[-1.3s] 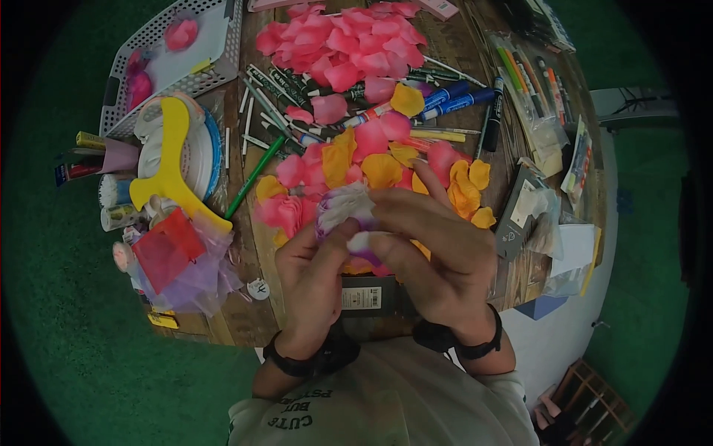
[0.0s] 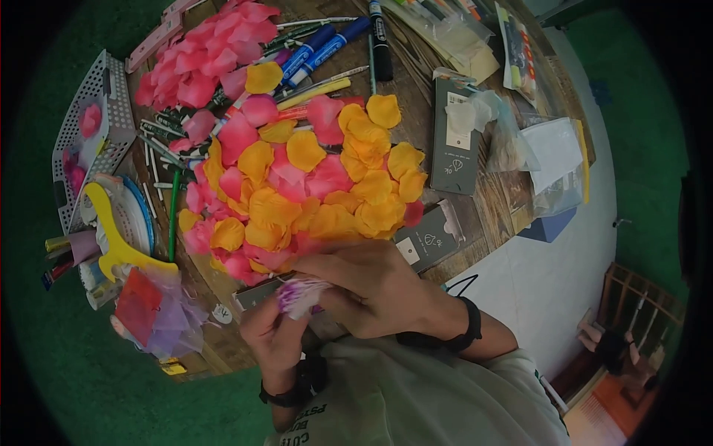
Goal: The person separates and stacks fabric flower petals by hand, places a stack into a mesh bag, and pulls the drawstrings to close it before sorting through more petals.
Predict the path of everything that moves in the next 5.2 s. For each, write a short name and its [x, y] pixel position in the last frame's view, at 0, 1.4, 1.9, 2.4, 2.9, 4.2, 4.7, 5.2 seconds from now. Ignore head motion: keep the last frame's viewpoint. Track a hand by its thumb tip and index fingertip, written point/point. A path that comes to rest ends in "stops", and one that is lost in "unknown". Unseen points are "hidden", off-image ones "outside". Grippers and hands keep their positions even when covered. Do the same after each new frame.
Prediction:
stack of purple and white fabric petals: [302, 297] [309, 389] [302, 358] [298, 345] [297, 342] [296, 331] stops
pile of mixed pink and yellow fabric petals: [299, 190] [299, 190] [299, 190] [299, 190] [275, 185] [277, 192] [280, 195] [265, 216]
left hand: [291, 299]/[290, 278] [311, 391]/[304, 373] [298, 366]/[300, 353] [294, 353]/[293, 341] [293, 349]/[291, 336] [294, 338]/[290, 324] [289, 335]/[286, 319] [289, 334]/[288, 325]
right hand: [327, 290]/[310, 268] [333, 387]/[311, 389] [359, 320]/[344, 305] [350, 312]/[344, 285] [228, 259]/[236, 181] [321, 240]/[297, 192] [250, 257]/[253, 242] [308, 159]/[284, 112]

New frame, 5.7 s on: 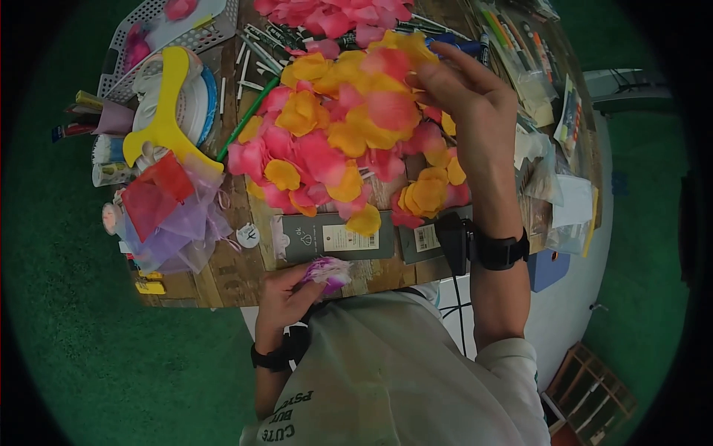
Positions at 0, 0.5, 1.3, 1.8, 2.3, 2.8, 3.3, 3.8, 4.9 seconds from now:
stack of purple and white fabric petals: [328, 274] [325, 279] [325, 279] [324, 281] [308, 279] [318, 136] [352, 156] [354, 160] [311, 187]
pile of mixed pink and yellow fabric petals: [351, 128] [347, 131] [346, 148] [354, 145] [346, 136] [346, 136] [346, 136] [346, 136] [352, 154]
single purple and white fabric petal: hidden hidden [375, 64] [375, 64] [360, 66] [356, 119] hidden hidden hidden
left hand: [319, 282]/[323, 272] [314, 284]/[321, 276] [313, 286]/[322, 276] [311, 287]/[319, 276] [304, 289]/[311, 271] [309, 147]/[317, 137] [332, 168]/[350, 151] [347, 177]/[360, 157] [296, 186]/[305, 173]
right hand: [428, 71]/[434, 53] [284, 162]/[291, 104] [316, 182]/[309, 139] [415, 121]/[424, 94] [378, 67]/[380, 60] [381, 128]/[377, 112] [360, 161]/[358, 121] [368, 164]/[368, 129] [386, 162]/[385, 130]

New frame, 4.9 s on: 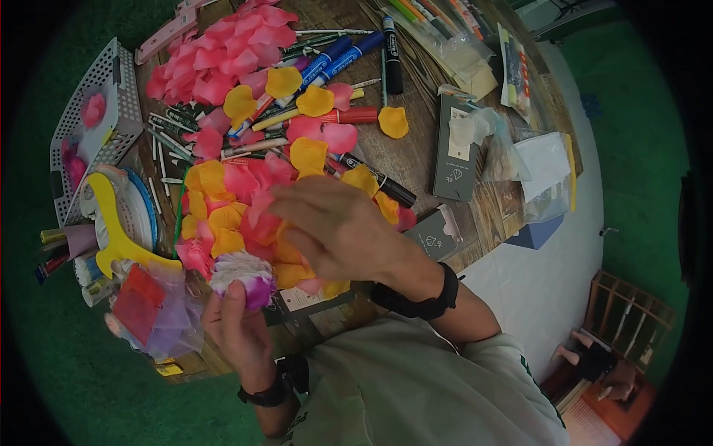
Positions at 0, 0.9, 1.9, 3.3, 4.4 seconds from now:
stack of purple and white fabric petals: [243, 280] [239, 285] [246, 287] [249, 292] [222, 333]
pile of mixed pink and yellow fabric petals: [284, 212] [281, 211] [281, 211] [281, 211] [280, 192]
left hand: [229, 287]/[235, 266] [224, 296]/[231, 275] [236, 297]/[240, 277] [240, 302]/[245, 286] [213, 341]/[217, 321]
right hand: [301, 232]/[284, 204] [328, 129]/[311, 96] [278, 86]/[281, 75] [248, 98]/[262, 75] [240, 252]/[205, 227]

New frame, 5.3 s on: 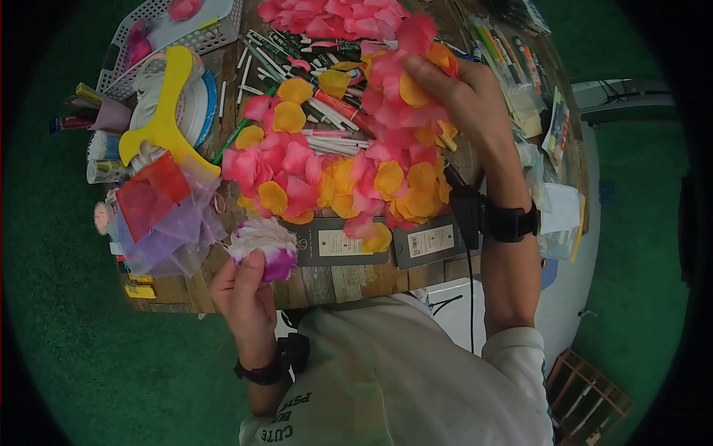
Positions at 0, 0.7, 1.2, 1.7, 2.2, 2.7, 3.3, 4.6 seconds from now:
stack of purple and white fabric petals: [264, 249] [265, 271] [261, 302] [261, 286] [259, 271] [260, 274] stops
pile of mixed pink and yellow fabric petals: [351, 156] [338, 142] [326, 140] [324, 151] [334, 140] [344, 135] [328, 144] [335, 136]
left hand: [246, 257]/[254, 237] [249, 283]/[257, 261] [249, 310]/[253, 288] [250, 294]/[254, 273] [247, 279]/[254, 260] [248, 283]/[255, 264] [247, 285]/[255, 269] [252, 288]/[255, 266]
right hand: [414, 70]/[420, 74] [387, 204]/[414, 122] [361, 171]/[361, 144] [343, 154]/[348, 100] [326, 155]/[319, 138] [276, 202]/[244, 178] [343, 92]/[331, 65] [367, 120]/[361, 89]

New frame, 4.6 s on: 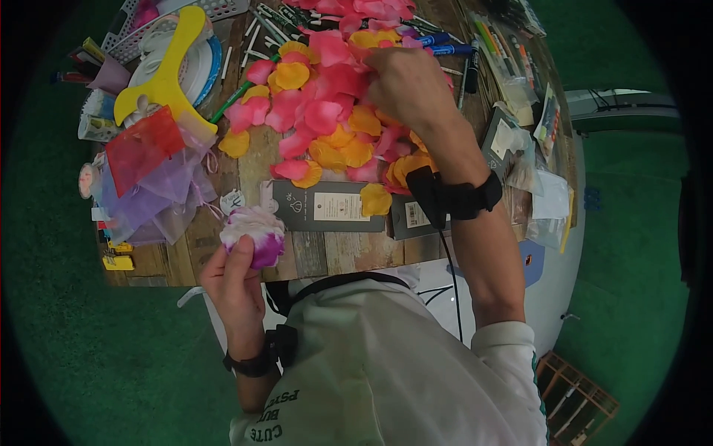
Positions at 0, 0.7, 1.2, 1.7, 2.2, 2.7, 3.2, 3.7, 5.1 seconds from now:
stack of purple and white fabric petals: [253, 235] [257, 233] [248, 245] [253, 253] [290, 250] [342, 245] [347, 242] [348, 214] [359, 150]
pile of mixed pink and yellow fabric petals: [334, 109] [344, 106] [340, 112] [346, 101] stops
left hand: [242, 244]/[247, 222] [243, 242]/[251, 222] [231, 252]/[240, 231] [237, 260]/[249, 236] [275, 258]/[286, 234] [327, 254]/[333, 235] [333, 254]/[337, 231] [330, 230]/[327, 207] [142, 161]/[132, 155]
right hand: [373, 85]/[368, 57] [409, 174]/[420, 120] [420, 137]/[433, 104] [390, 208]/[388, 196] [401, 195]/[426, 142] [361, 263]/[349, 212] [352, 253]/[332, 226] [354, 222]/[335, 199] [366, 148]/[354, 134]

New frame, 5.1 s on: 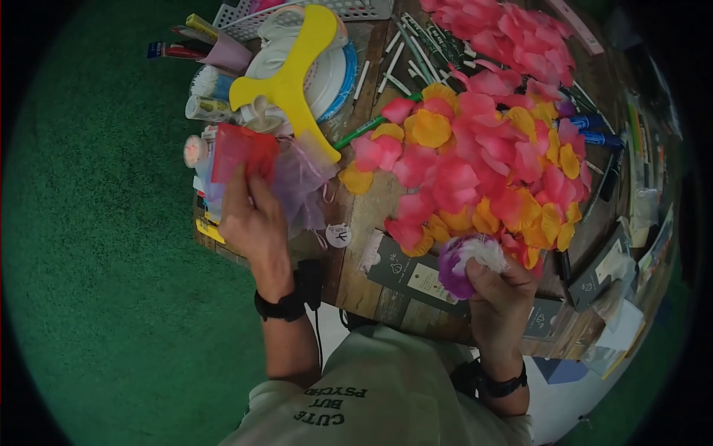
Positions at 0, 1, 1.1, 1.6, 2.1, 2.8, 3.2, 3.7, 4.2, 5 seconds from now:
stack of purple and white fabric petals: [470, 264] [460, 308] [449, 314] [448, 343] [451, 336] [445, 335] [447, 342] [439, 333] [463, 320] [418, 374]
red mesh drawstring bag: [244, 154] [413, 291] [411, 290] [425, 300] [424, 313] [453, 299] [449, 286] [421, 305] [439, 319] [417, 384]
left hand: [252, 176]/[242, 165] [420, 312]/[425, 289] [422, 313]/[427, 288] [430, 329]/[446, 307] [419, 322]/[420, 307] [408, 283]/[413, 258] [413, 312]/[426, 294] [424, 331]/[438, 321] [429, 345]/[443, 339] [421, 405]/[438, 403]
right hand: [477, 267]/[474, 242] [462, 326]/[468, 296] [463, 328]/[462, 305] [469, 344]/[453, 330] [462, 348]/[464, 328] [461, 347]/[455, 331] [473, 344]/[468, 330] [456, 330]/[463, 319] [466, 330]/[475, 335] [440, 358]/[429, 349]

